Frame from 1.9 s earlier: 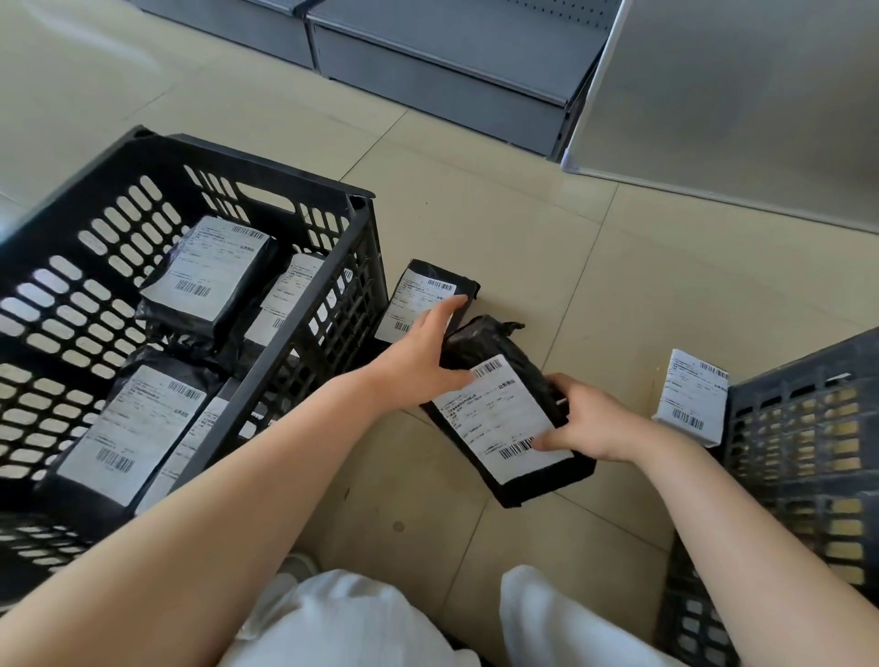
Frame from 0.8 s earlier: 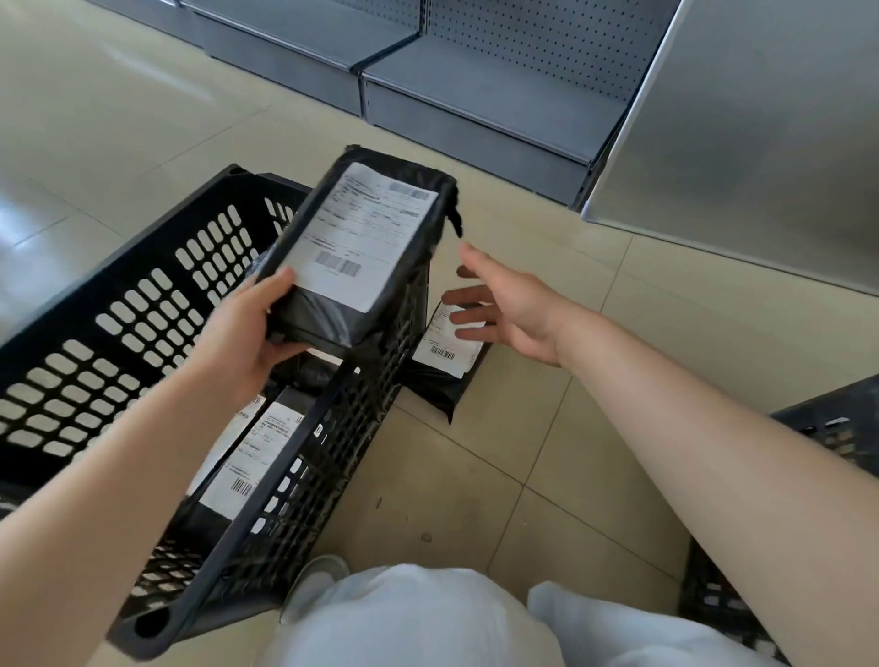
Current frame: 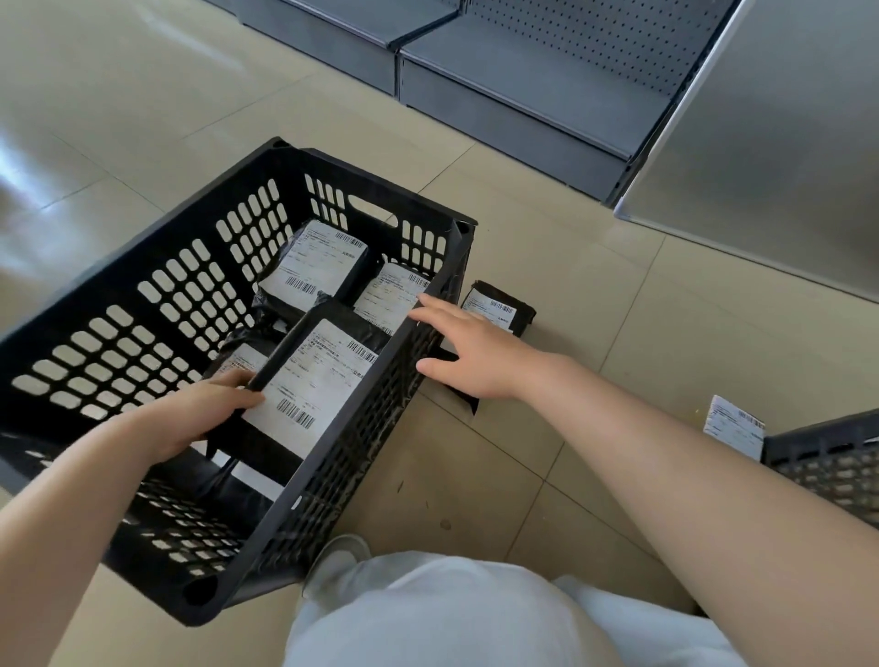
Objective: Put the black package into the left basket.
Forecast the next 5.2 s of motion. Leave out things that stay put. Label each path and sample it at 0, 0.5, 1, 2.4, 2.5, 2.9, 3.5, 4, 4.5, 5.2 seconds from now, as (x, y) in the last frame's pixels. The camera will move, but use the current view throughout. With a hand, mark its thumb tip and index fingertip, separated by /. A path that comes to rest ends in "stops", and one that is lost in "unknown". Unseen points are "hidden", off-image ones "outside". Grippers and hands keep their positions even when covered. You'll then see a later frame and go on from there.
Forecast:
black plastic package with white label: (305, 392) (299, 411) (289, 439) (301, 414) stops
black plastic package with white label: (492, 314) (492, 314) (492, 314) (492, 314) (492, 314) (492, 314) (500, 376) (492, 409) (525, 402) (576, 345)
left hand: (265, 396)/(276, 383) (269, 368)/(278, 380) (287, 417)/(272, 414) (481, 316)/(494, 283) (492, 341)/(499, 309) (457, 398)/(465, 362) (474, 423)/(481, 410) (442, 423)/(431, 419) (467, 416)/(473, 429) (528, 377)/(512, 373)
right hand: (418, 361)/(408, 308) (422, 374)/(408, 309) (426, 377)/(409, 309) (539, 382)/(542, 342) (551, 387)/(560, 349) (568, 403)/(584, 373) (562, 412)/(572, 395) (568, 426)/(565, 428) (549, 413)/(556, 424) (593, 351)/(579, 356)

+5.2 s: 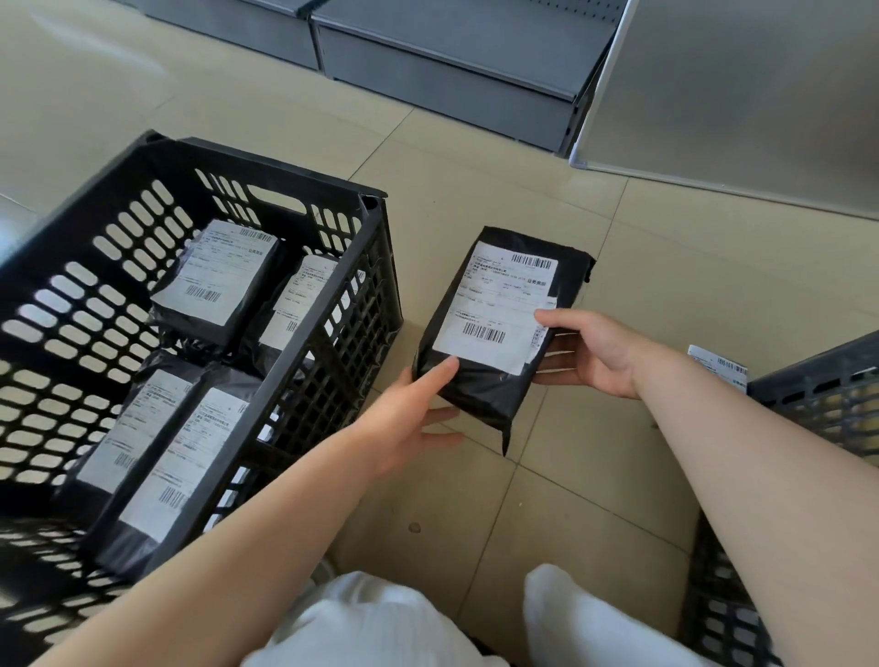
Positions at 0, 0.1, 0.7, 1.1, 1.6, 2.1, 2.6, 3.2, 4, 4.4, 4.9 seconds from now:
black plastic package with white label: (500, 320) (490, 307) (311, 243) (168, 269) (78, 366) (93, 394) (67, 411) (104, 428) (125, 418) (119, 433) (119, 433)
left hand: (459, 363)/(450, 360) (453, 350)/(443, 343) (270, 313)/(266, 299) (128, 328)/(137, 334) (26, 405)/(27, 412) (62, 399)/(47, 390) (10, 397)/(11, 392) (82, 420)/(61, 404) (143, 459)/(78, 373) (180, 366)/(151, 314) (366, 333)/(390, 278)
right hand: (534, 322)/(521, 329) (529, 309)/(514, 315) (374, 232)/(365, 271) (295, 334)/(298, 293) (305, 362)/(296, 302) (325, 362)/(297, 302) (326, 365)/(298, 303) (326, 371)/(297, 304) (337, 361)/(298, 302) (367, 342)/(333, 270) (544, 379)/(540, 320)

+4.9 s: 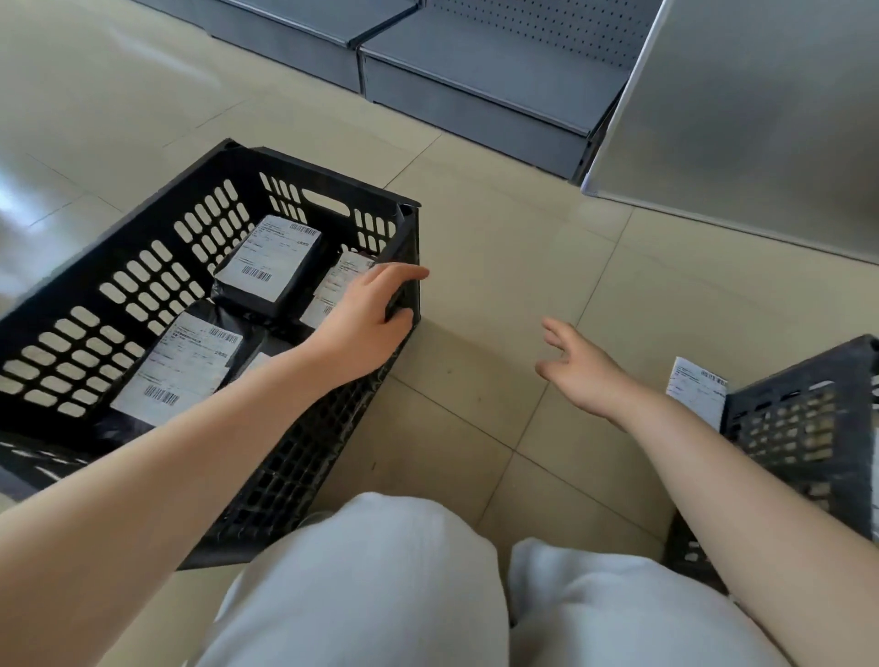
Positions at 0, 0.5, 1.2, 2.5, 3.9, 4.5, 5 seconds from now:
black plastic package with white label: hidden (475, 617) (468, 615) (476, 472) (327, 228) (305, 277) (331, 278)
left hand: (401, 308)/(423, 267) (427, 444)/(448, 439) (411, 574)/(434, 567) (428, 400)/(421, 398) (258, 259)/(261, 249) (255, 308)/(260, 300) (299, 308)/(291, 302)
right hand: (541, 363)/(541, 316) (550, 455)/(545, 432) (547, 482)/(539, 474) (507, 475)/(501, 480) (423, 325)/(405, 290) (403, 322)/(361, 277) (400, 330)/(360, 280)

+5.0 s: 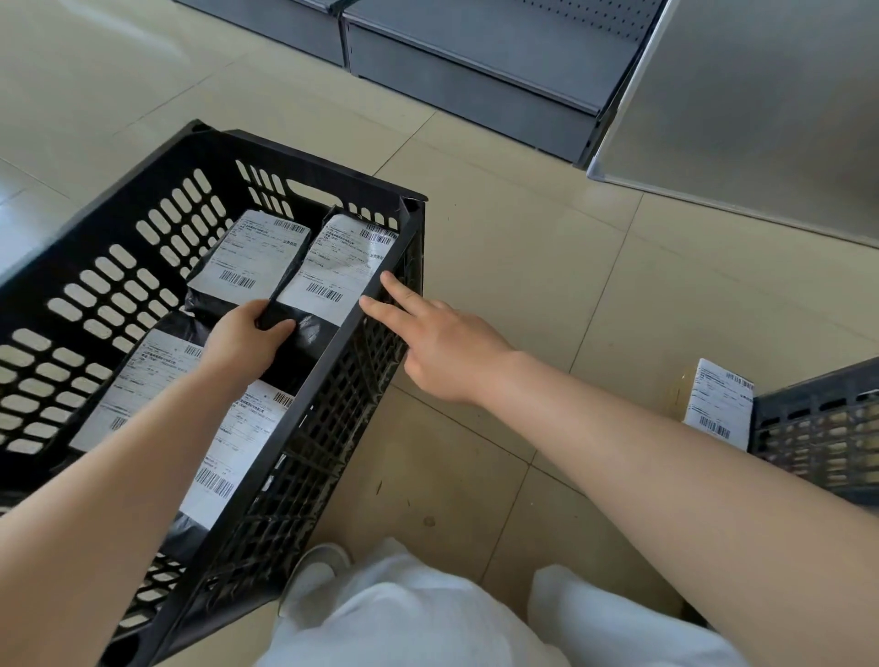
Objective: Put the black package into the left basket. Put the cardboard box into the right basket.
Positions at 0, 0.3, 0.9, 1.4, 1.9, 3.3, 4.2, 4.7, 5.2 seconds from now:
black plastic package with white label: (327, 286) (335, 283) (345, 266) (345, 282) stops
small cardboard box with white label: (717, 404) (717, 404) (717, 404) (717, 404) (717, 404) (714, 414) (625, 398) (579, 381) (676, 385)
left hand: (290, 321)/(279, 313) (295, 327)/(271, 297) (316, 331)/(356, 264) (363, 253)/(351, 245) (487, 289)/(500, 243) (520, 471)/(541, 423) (566, 435)/(545, 420) (576, 384)/(539, 371) (664, 406)/(627, 370)
right hand: (412, 350)/(363, 292) (412, 351)/(365, 291) (416, 349)/(365, 290) (496, 335)/(470, 276) (637, 362)/(652, 331) (676, 439)/(692, 435) (610, 407)/(657, 387) (600, 383)/(617, 363) (699, 375)/(663, 377)

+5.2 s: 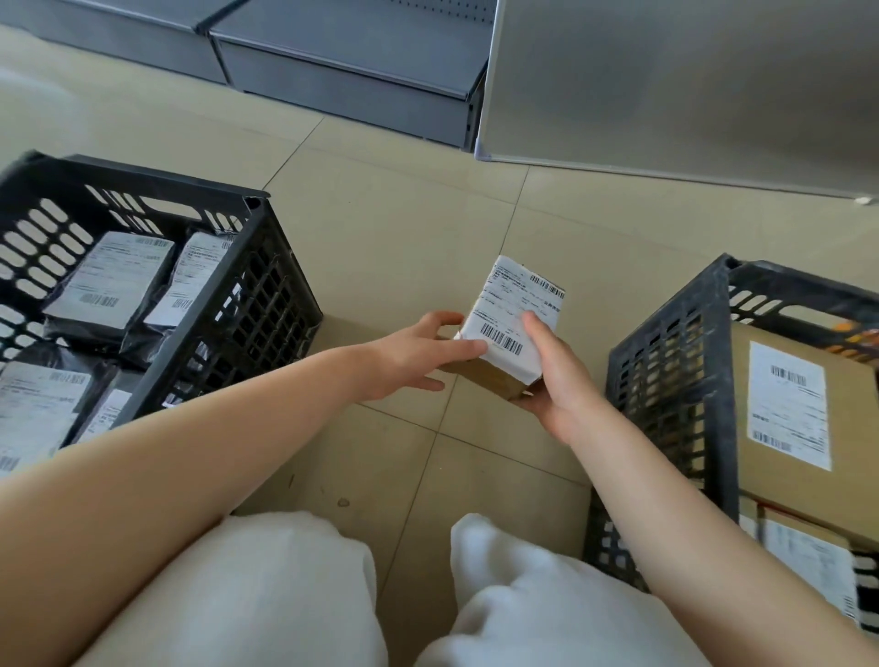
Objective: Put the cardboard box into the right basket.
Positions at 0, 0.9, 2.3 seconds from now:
small cardboard box with white label: (508, 327) outside outside
left hand: (484, 344)/(467, 322) (729, 535)/(777, 485) (695, 524)/(742, 511)
right hand: (519, 314)/(504, 323) outside outside

